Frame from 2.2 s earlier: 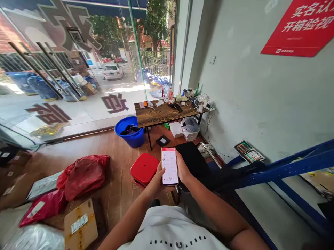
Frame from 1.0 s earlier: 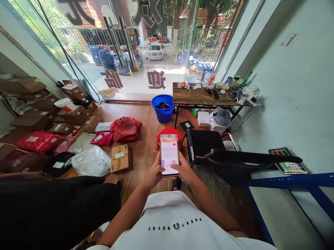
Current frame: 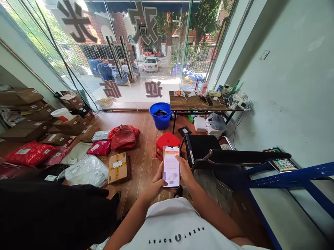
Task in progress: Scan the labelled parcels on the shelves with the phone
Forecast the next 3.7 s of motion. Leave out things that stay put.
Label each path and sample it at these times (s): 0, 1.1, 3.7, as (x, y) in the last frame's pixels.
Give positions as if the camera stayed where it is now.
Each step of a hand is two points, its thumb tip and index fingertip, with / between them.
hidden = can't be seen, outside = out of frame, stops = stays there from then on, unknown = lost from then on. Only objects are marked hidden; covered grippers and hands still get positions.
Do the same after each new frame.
smartphone: (171, 167) (144, 171) (141, 167)
left hand: (166, 185)/(166, 160) (140, 187)/(136, 163) (136, 183)/(135, 156)
right hand: (176, 155)/(170, 157) (141, 74)/(150, 53) (143, 92)/(149, 83)

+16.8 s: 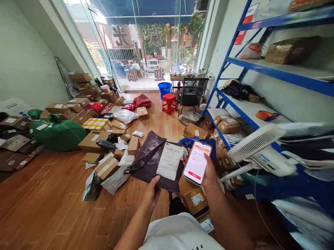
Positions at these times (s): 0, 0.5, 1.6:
smartphone: (197, 162) (177, 130) (166, 110)
dark purple mailer bag with white label: hidden (142, 126) (143, 117)
right hand: (203, 152)/(191, 150) (177, 125)/(174, 128) (168, 108)/(167, 108)

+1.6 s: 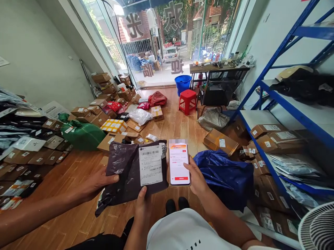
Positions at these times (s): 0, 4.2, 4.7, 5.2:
smartphone: (179, 164) hidden hidden (129, 180)
dark purple mailer bag with white label: (137, 171) hidden (21, 167) hidden

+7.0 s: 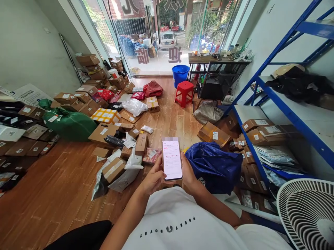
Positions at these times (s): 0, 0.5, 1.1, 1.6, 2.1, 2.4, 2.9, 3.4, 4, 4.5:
smartphone: (172, 159) (173, 161) (172, 167) (170, 168) (171, 170) (170, 170) stops
left hand: (167, 177)/(166, 153) (167, 175)/(166, 154) (166, 175)/(168, 156) (166, 175)/(165, 158) (163, 170)/(170, 160) (162, 168)/(175, 166) (160, 167)/(172, 164) stops
right hand: (181, 153)/(172, 152) (178, 151)/(175, 152) (174, 164)/(172, 157) (176, 169)/(174, 156) unknown

